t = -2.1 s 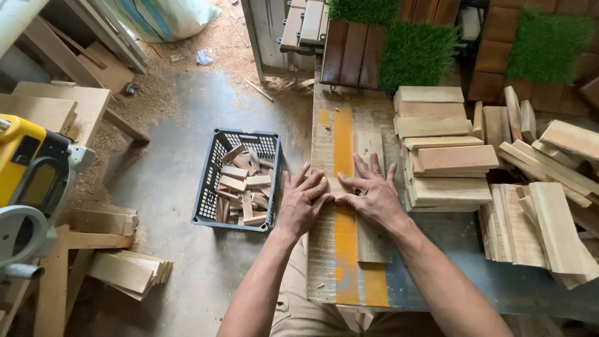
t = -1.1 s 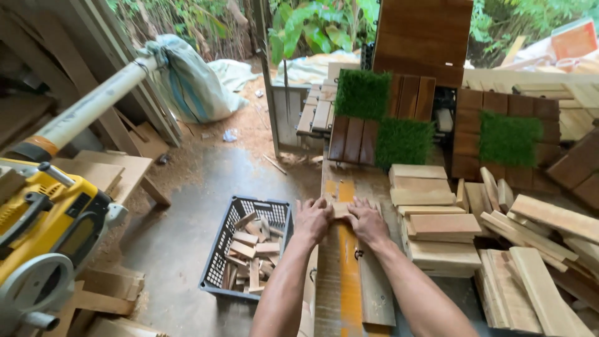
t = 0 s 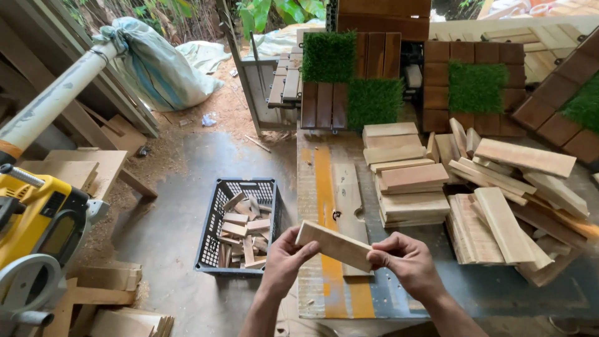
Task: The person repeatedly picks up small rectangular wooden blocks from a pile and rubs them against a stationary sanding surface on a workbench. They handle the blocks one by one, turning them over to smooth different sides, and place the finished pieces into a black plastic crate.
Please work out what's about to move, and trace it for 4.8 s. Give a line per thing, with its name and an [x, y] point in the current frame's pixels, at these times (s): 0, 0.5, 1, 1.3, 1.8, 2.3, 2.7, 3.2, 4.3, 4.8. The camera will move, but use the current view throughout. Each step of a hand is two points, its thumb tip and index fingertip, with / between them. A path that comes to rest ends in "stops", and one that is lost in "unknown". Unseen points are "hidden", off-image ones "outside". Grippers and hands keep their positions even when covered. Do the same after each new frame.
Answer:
pale wooden block: [335, 246] [352, 285] [234, 215] [227, 208] stops
tan wooden block: [415, 205] [415, 205] [415, 205] [415, 205] [406, 209] [323, 242] [313, 248] [318, 242] [314, 214] [314, 212]
left hand: [316, 245]/[315, 227] [348, 264]/[347, 235] [232, 222]/[200, 249] [306, 236]/[286, 217] [400, 231]/[379, 200] [307, 256]/[289, 236] [294, 241]/[287, 251] [318, 250]/[314, 232] [321, 222]/[315, 207] [321, 220]/[314, 205]
right hand: [371, 256]/[376, 253] [369, 297]/[373, 301] [394, 262]/[383, 251] [406, 241]/[403, 227] [419, 225]/[428, 202] [347, 256]/[350, 234] [326, 267]/[335, 231] [327, 252]/[326, 228] [326, 225]/[325, 204] [325, 223]/[325, 201]

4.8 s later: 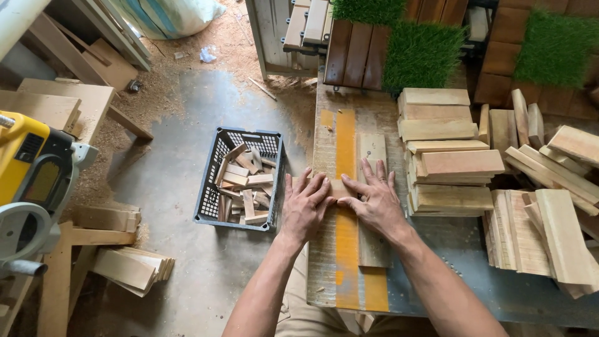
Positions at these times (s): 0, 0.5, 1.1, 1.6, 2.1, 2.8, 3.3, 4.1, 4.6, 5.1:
tan wooden block: [328, 188] [328, 186] [333, 154] [335, 128] [331, 239] [332, 224] [331, 195] [334, 152] [345, 141] [417, 247]
left hand: [335, 199]/[329, 181] [335, 196]/[329, 178] [335, 163]/[331, 147] [327, 137]/[330, 127] [326, 235]/[304, 206] [332, 235]/[331, 216] [336, 208]/[332, 188] [335, 160]/[334, 144] [344, 148]/[343, 143] [415, 247]/[414, 236]
right hand: [340, 203]/[343, 178] [339, 201]/[342, 175] [341, 165]/[342, 142] [343, 134]/[358, 105] [338, 257]/[348, 225] [343, 238]/[342, 213] [340, 211]/[345, 187] [343, 161]/[345, 141] [363, 171]/[373, 137] [449, 248]/[460, 225]

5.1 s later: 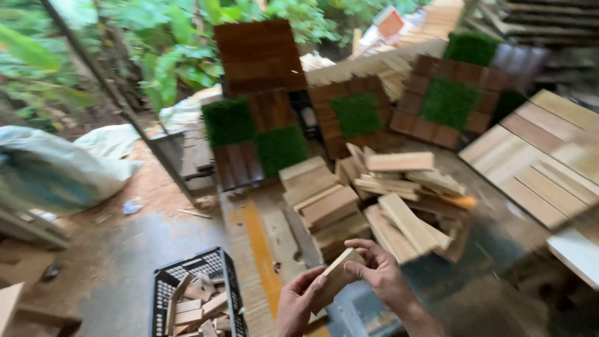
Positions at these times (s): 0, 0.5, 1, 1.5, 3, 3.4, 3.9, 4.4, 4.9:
tan wooden block: [333, 278] [362, 305] [350, 325] [227, 307] [198, 321] stops
light beige wooden block: [408, 223] [408, 223] [408, 223] [408, 223] [301, 303] [263, 312] [267, 297] [262, 271] [257, 246]
left hand: [323, 278]/[327, 270] [345, 300]/[337, 284] outside/[330, 319] outside/[205, 336] [283, 309]/[266, 295] [242, 312]/[235, 325] [270, 307]/[262, 292] [267, 278]/[259, 268] [259, 252]/[252, 244]
right hand: [347, 265]/[347, 245] [401, 290]/[405, 261] [368, 308]/[367, 293] [336, 307]/[329, 300] [329, 309]/[326, 297] [283, 325]/[282, 290] [281, 302]/[276, 281] [272, 282]/[269, 257] [264, 255]/[263, 234]

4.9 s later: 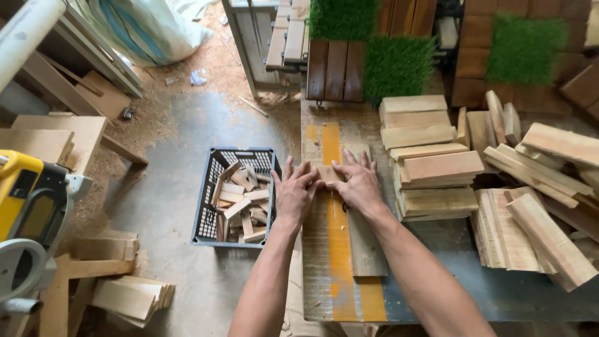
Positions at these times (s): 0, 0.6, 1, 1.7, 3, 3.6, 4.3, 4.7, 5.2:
light beige wooden block: [324, 174] [321, 159] [310, 252] [321, 249] [321, 148] [323, 233] [327, 258] [300, 278] [256, 242]
left hand: [324, 181]/[317, 170] [319, 174]/[316, 160] [306, 257]/[277, 239] [321, 262]/[310, 236] [322, 165]/[311, 139] [290, 241]/[304, 230] [294, 255]/[294, 230] [277, 297]/[267, 280] [234, 269]/[227, 265]
right hand: [327, 187]/[332, 163] [346, 201]/[354, 173] [326, 277]/[329, 244] [332, 264]/[331, 233] [328, 156]/[328, 140] [349, 231]/[345, 208] [356, 241]/[351, 254] [322, 287]/[317, 256] [309, 286]/[308, 254]

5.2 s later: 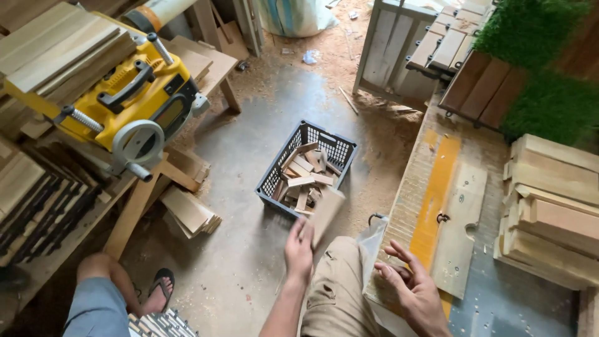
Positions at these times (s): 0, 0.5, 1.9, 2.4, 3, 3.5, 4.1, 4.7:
light beige wooden block: [323, 215] [308, 165] stops
pinkish wooden block: [568, 227] [568, 227] [417, 229] [397, 240] [407, 220] [415, 196] [430, 162] [393, 240]
left hand: [311, 225]/[300, 221] [339, 232]/[333, 223] [389, 234]/[386, 208] [374, 223]/[369, 220] [409, 228]/[406, 215] [414, 206]/[413, 191] [423, 167]/[417, 166] [383, 238]/[357, 211]
right hand: [385, 270]/[390, 243] [459, 293]/[466, 271] [437, 260]/[453, 243] [405, 267]/[423, 244] [417, 237]/[423, 226] [424, 211]/[432, 199] [451, 181]/[461, 158] [400, 264]/[415, 238]

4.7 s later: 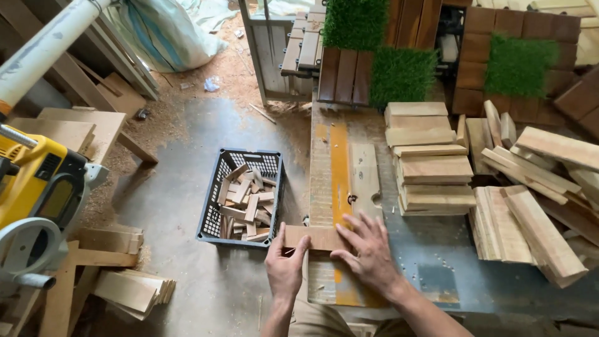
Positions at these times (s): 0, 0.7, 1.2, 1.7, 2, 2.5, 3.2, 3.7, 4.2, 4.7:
pinkish wooden block: [316, 238] [327, 206] [327, 177] [330, 175] [312, 221] [297, 247] [263, 209] [247, 204] stops
light brown wooden block: [436, 168] [436, 168] [436, 168] [436, 168] [436, 168] [436, 168] [436, 168] [436, 168] [432, 170] [339, 209]
left hand: [307, 239]/[280, 223] [329, 212]/[321, 198] [327, 181]/[321, 169] [316, 167]/[316, 172] [284, 210]/[299, 213] [229, 262]/[255, 235] [244, 237]/[237, 228] [329, 233]/[326, 219] [420, 193]/[401, 159] [314, 217]/[300, 198]
right hand: [333, 255]/[338, 226] [336, 217]/[339, 194] [337, 185]/[337, 164] [352, 175]/[348, 152] [339, 233]/[332, 199] [321, 254]/[316, 220] [315, 227]/[314, 220] [398, 223]/[396, 215] [443, 189]/[459, 166] [359, 230]/[368, 217]

